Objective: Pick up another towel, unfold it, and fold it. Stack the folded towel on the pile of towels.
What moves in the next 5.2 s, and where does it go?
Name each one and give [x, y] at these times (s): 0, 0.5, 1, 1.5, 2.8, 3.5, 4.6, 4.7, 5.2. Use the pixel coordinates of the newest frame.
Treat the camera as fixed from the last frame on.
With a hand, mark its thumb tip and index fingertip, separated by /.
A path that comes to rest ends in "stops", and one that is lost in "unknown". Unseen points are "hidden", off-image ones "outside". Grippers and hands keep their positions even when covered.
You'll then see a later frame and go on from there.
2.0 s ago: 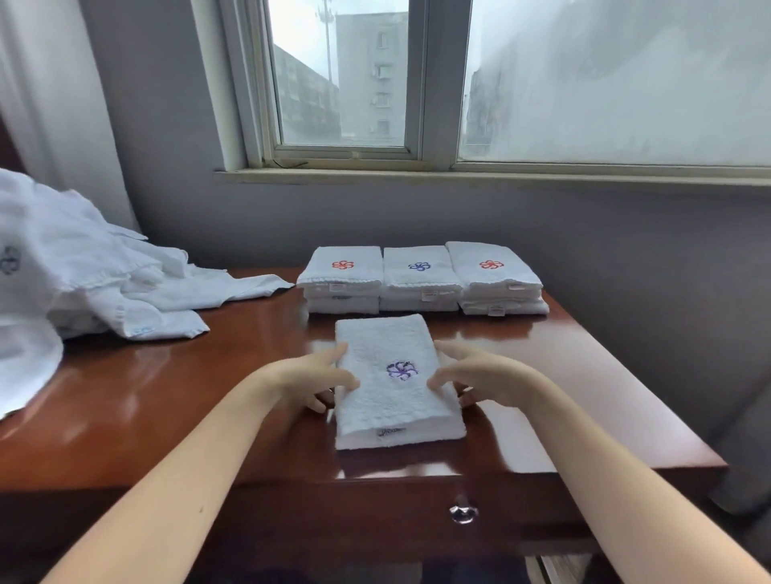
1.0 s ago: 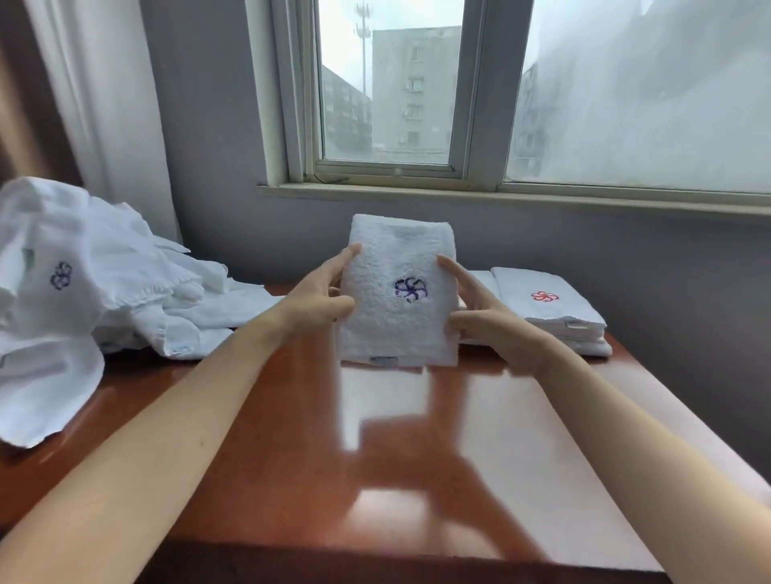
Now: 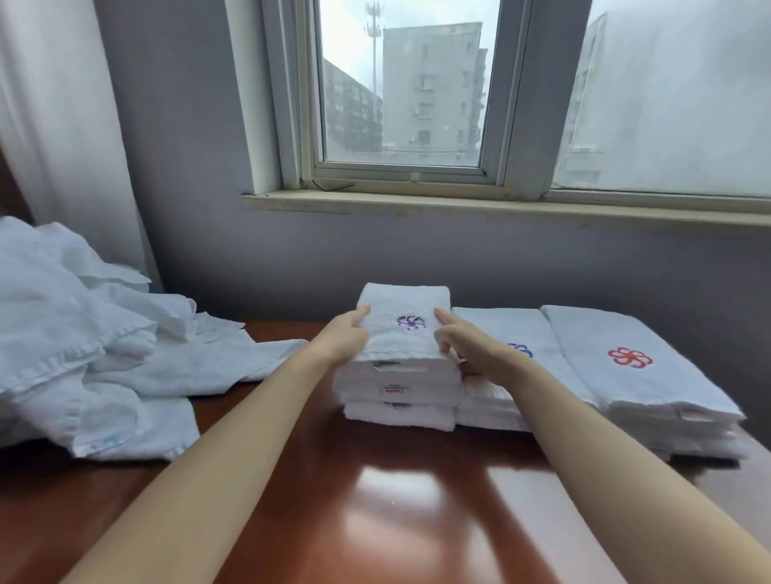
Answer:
loose white towel with purple flower: [42, 319] [42, 319] [42, 319] [42, 319] outside outside outside outside outside
left hand: [356, 334]/[366, 302] [343, 376]/[345, 338] outside/[5, 378] outside [410, 375]/[403, 371] outside [742, 582]/[726, 543] [671, 557]/[665, 519] [243, 558]/[261, 514]
right hand: [438, 350]/[428, 309] [408, 348]/[394, 328] [108, 398]/[81, 363] outside [591, 361]/[564, 361] outside outside/[747, 535] outside/[717, 518] [323, 551]/[304, 489]

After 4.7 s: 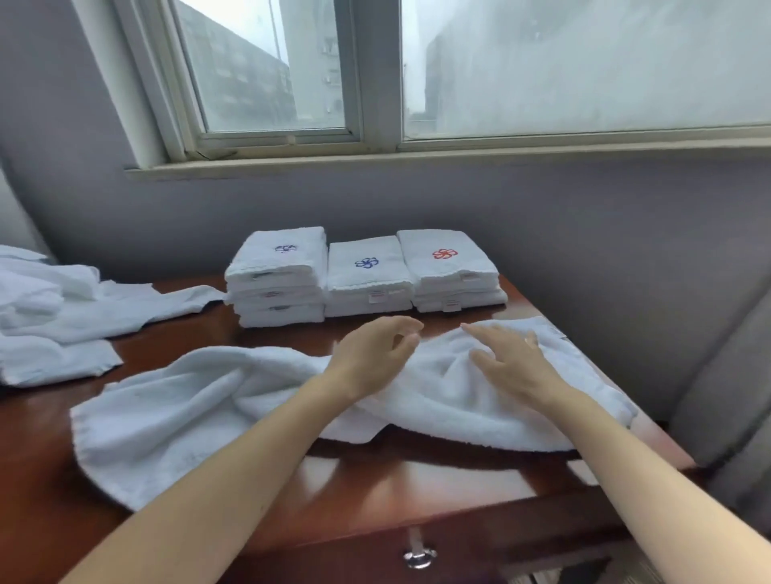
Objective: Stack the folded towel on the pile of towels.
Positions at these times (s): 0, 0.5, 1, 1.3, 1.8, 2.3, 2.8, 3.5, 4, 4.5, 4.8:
loose white towel with purple flower: [307, 385] [307, 385] [299, 389] [271, 424] [279, 380] [310, 398] [327, 423] [300, 407] [301, 391] [282, 401] [273, 417]
left hand: [414, 334]/[422, 322] [156, 389]/[166, 367] [131, 459]/[87, 428] [148, 401]/[139, 410] [97, 254]/[94, 260] [83, 328]/[78, 346] [301, 376]/[307, 374] [430, 349]/[432, 330] [410, 343]/[429, 324] [450, 360]/[413, 377] [475, 419]/[434, 425]
right hand: [476, 349]/[462, 323] [209, 372]/[195, 347] [178, 408]/[177, 393] [185, 328]/[196, 337] [178, 239]/[194, 253] [141, 403]/[118, 403] [347, 364]/[332, 364] [485, 352]/[487, 356] [445, 334]/[455, 346] [471, 331]/[505, 355] [521, 394]/[547, 405]

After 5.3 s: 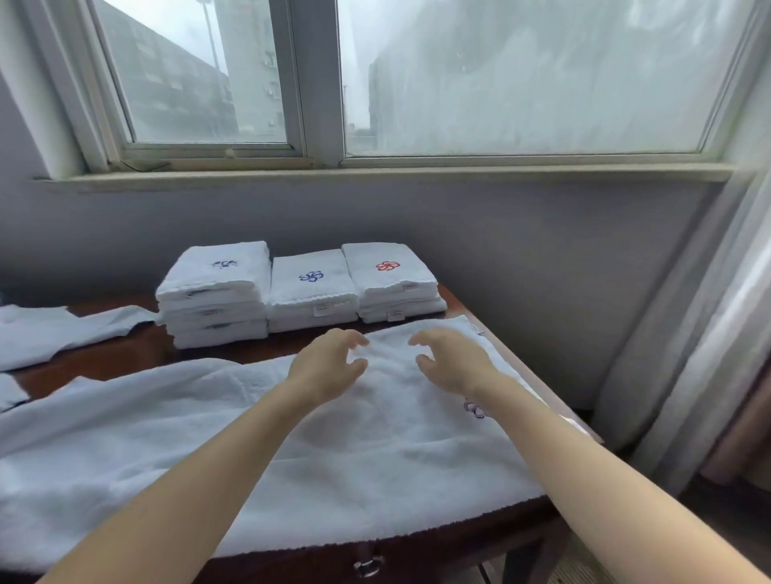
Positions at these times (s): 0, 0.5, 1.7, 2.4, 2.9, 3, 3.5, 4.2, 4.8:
loose white towel with purple flower: [223, 427] [234, 423] [262, 416] [275, 442] [271, 425] [276, 425] [284, 414] [263, 412] [263, 412]
left hand: [364, 357]/[367, 340] [358, 340]/[353, 337] [355, 343]/[353, 338] [395, 385]/[358, 399] [442, 385]/[450, 367] [450, 388]/[458, 365] [442, 350]/[451, 334] [255, 344]/[263, 333] [51, 417]/[58, 422]
right hand: [422, 352]/[410, 338] [408, 334]/[403, 315] [462, 324]/[452, 322] [481, 394]/[470, 386] [502, 340]/[494, 324] [502, 346]/[490, 330] [463, 350]/[450, 333] [307, 360]/[296, 336] [106, 377]/[119, 391]

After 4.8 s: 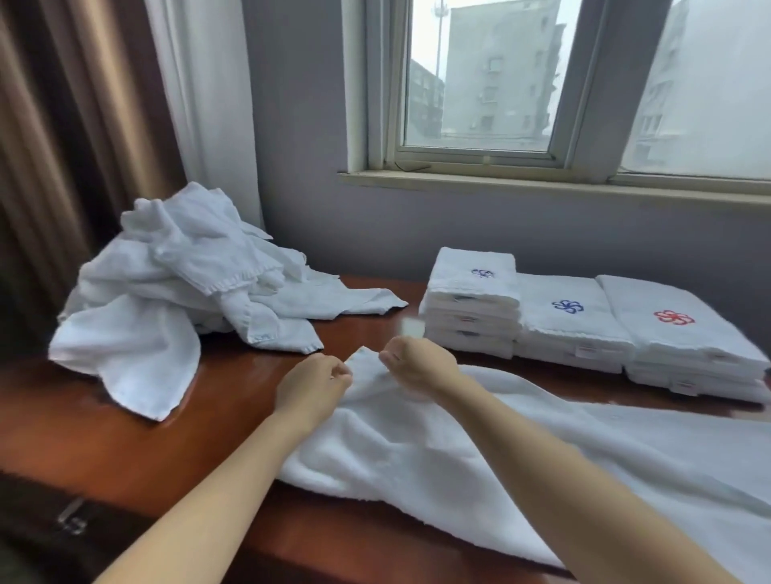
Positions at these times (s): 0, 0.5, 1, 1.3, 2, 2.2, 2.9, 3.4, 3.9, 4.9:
loose white towel with purple flower: [590, 464] [570, 447] [575, 464] [577, 474] [631, 542] [602, 490] [602, 490] [552, 479] [567, 503] [537, 448]
left hand: [348, 373]/[349, 379] [341, 379]/[319, 383] [323, 355]/[305, 343] [331, 414]/[321, 386] [307, 397]/[305, 424] [367, 411]/[371, 400] [400, 417]/[391, 379] [448, 494]/[454, 465] [426, 442]/[435, 460] [409, 383]/[425, 372]
right hand: [388, 354]/[395, 370] [381, 347]/[383, 345] [341, 367]/[355, 350] [351, 381]/[359, 370] [363, 404]/[350, 414] [431, 407]/[405, 400] [430, 437]/[425, 402] [501, 503]/[480, 469] [529, 498]/[524, 493] [491, 384]/[476, 368]

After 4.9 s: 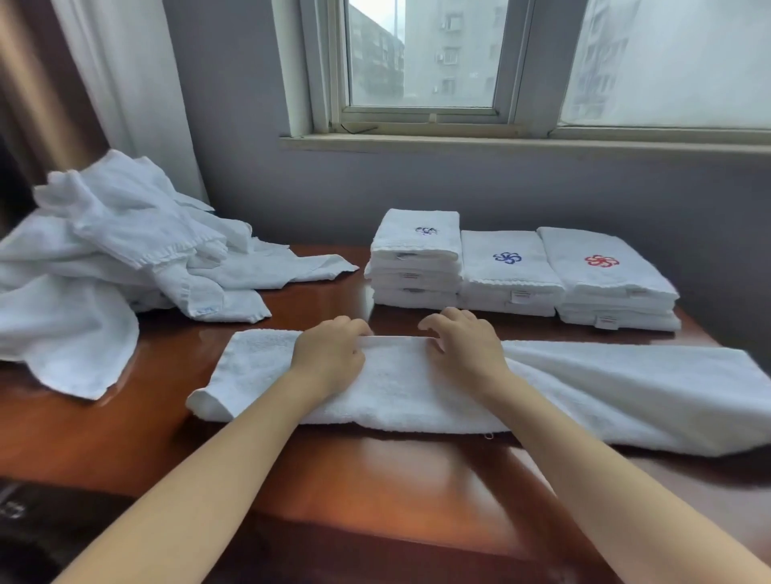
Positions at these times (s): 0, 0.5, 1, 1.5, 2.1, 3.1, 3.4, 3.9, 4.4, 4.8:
loose white towel with purple flower: [464, 385] [435, 388] [410, 395] [410, 395] [410, 395] [446, 379] [432, 390] stops
left hand: [353, 341]/[370, 330] [221, 350]/[234, 332] [314, 358]/[307, 333] [249, 367]/[247, 338] [522, 357]/[521, 343] [582, 333]/[580, 329] [592, 363]/[601, 354] [584, 365]/[590, 343] [375, 363]/[376, 336] [330, 376]/[328, 342]
right hand: [431, 335]/[418, 322] [321, 363]/[308, 351] [347, 365]/[342, 363] [283, 376]/[283, 379] [586, 355]/[587, 380] [683, 334]/[671, 318] [626, 373]/[613, 363] [623, 369]/[623, 340] [408, 370]/[394, 342] [344, 380]/[348, 346]

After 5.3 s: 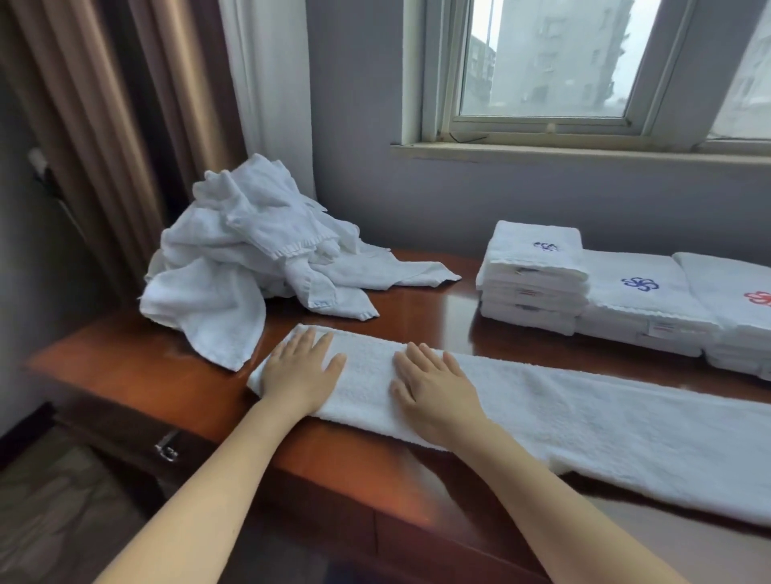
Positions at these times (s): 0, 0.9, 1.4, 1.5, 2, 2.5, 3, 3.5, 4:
loose white towel with purple flower: [548, 415] [544, 416] [591, 427] [625, 437] [670, 445] [642, 437] [642, 437] [642, 437] [666, 441]
left hand: [339, 351]/[326, 327] [317, 353]/[284, 348] [448, 306]/[436, 305] [501, 287]/[499, 307] [535, 385]/[538, 359] [531, 396]/[515, 349] [532, 380]/[541, 353] [750, 461]/[749, 419] [770, 476]/[756, 425]
right hand: [396, 375]/[396, 357] [393, 378]/[395, 350] [471, 299]/[432, 312] [519, 285]/[465, 302] [569, 386]/[595, 347] [545, 399]/[552, 361] [575, 405]/[575, 372] outside outside

